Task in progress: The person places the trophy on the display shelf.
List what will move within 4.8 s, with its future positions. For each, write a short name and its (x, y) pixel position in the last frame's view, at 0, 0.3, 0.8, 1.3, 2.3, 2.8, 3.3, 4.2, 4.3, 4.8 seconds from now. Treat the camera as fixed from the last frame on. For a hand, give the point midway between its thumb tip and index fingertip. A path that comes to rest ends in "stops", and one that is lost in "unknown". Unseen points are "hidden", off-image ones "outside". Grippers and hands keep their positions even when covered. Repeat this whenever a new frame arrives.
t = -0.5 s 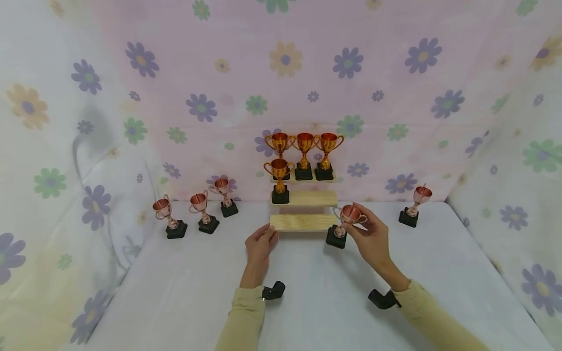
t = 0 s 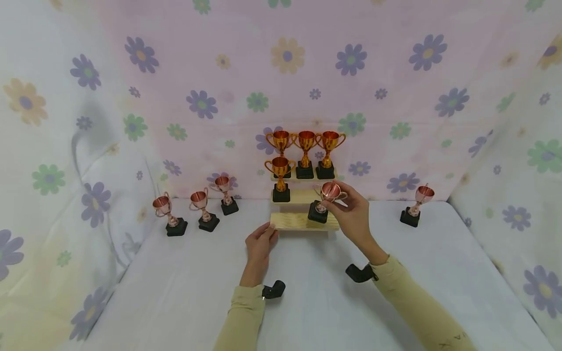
small copper trophy with black base: (325, 201) (315, 190) (304, 183) stops
small copper trophy with black base: (417, 206) (417, 206) (417, 206) (417, 206) (417, 206) (417, 206) (417, 206) (417, 204) (417, 204) (406, 209)
right hand: (322, 193) (311, 181) (298, 171) (298, 167) (334, 207) (391, 230) (427, 212) (415, 192) (414, 191) (405, 198)

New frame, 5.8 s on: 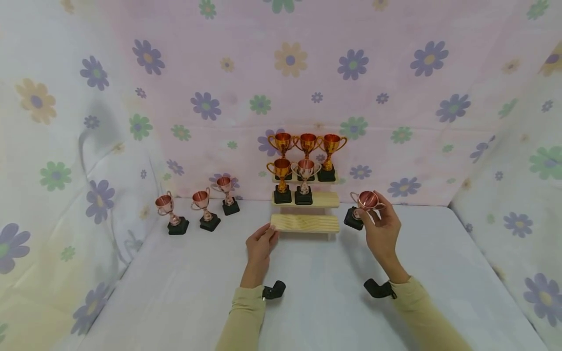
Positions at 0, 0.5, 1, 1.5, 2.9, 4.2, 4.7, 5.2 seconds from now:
small copper trophy with black base: (361, 210) (349, 190) (335, 187) (328, 185) stops
small copper trophy with black base: (171, 214) (171, 214) (171, 214) (171, 214) (171, 214) (172, 214) (160, 216) (169, 209)
left hand: (267, 225) (267, 225) (267, 225) (267, 226) (217, 241) (163, 202) (151, 204) (158, 197)
right hand: (360, 201) (351, 180) (334, 177) (324, 173) (328, 225) stops

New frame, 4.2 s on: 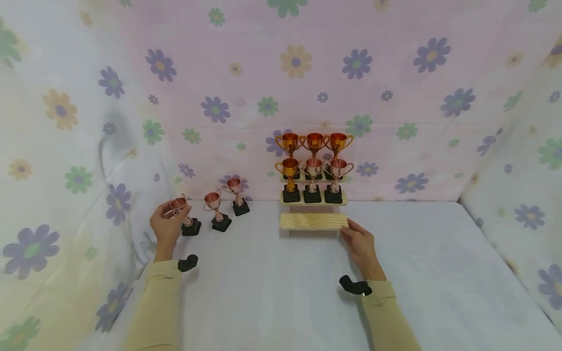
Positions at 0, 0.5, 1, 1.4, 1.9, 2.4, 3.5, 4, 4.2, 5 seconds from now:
small copper trophy with black base: (184, 215) (174, 217) (183, 209) (218, 203) (280, 212) (310, 213) (333, 205) stops
left hand: (176, 204) (165, 205) (172, 198) (208, 195) (273, 203) (308, 203) (329, 194) (327, 198) (318, 206) (247, 238)

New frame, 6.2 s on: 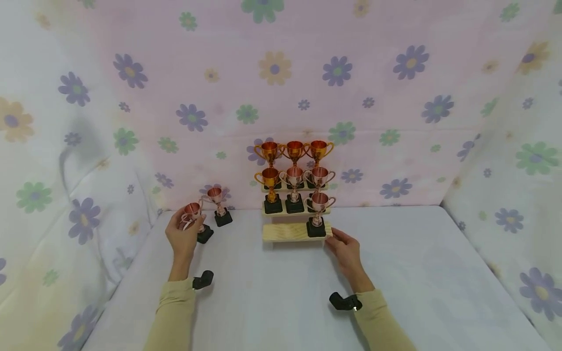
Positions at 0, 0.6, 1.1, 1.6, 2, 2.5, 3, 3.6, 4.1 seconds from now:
small copper trophy with black base: (198, 222) (201, 223) (232, 221) (280, 220) (291, 218) (292, 216) stops
left hand: (191, 209) (189, 211) (222, 215) (274, 211) (285, 208) (287, 204) (288, 206) (247, 225) (207, 215)

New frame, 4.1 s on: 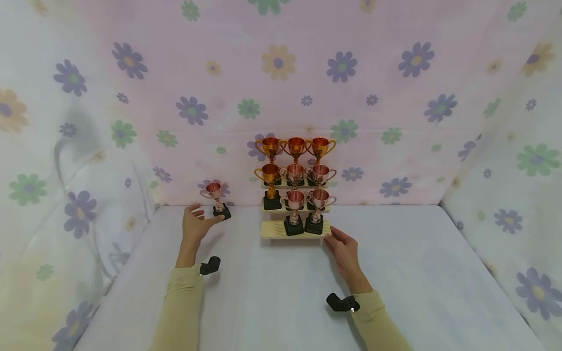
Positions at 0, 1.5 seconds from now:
small copper trophy with black base: (218, 201) (265, 219)
left hand: (205, 211) (258, 207)

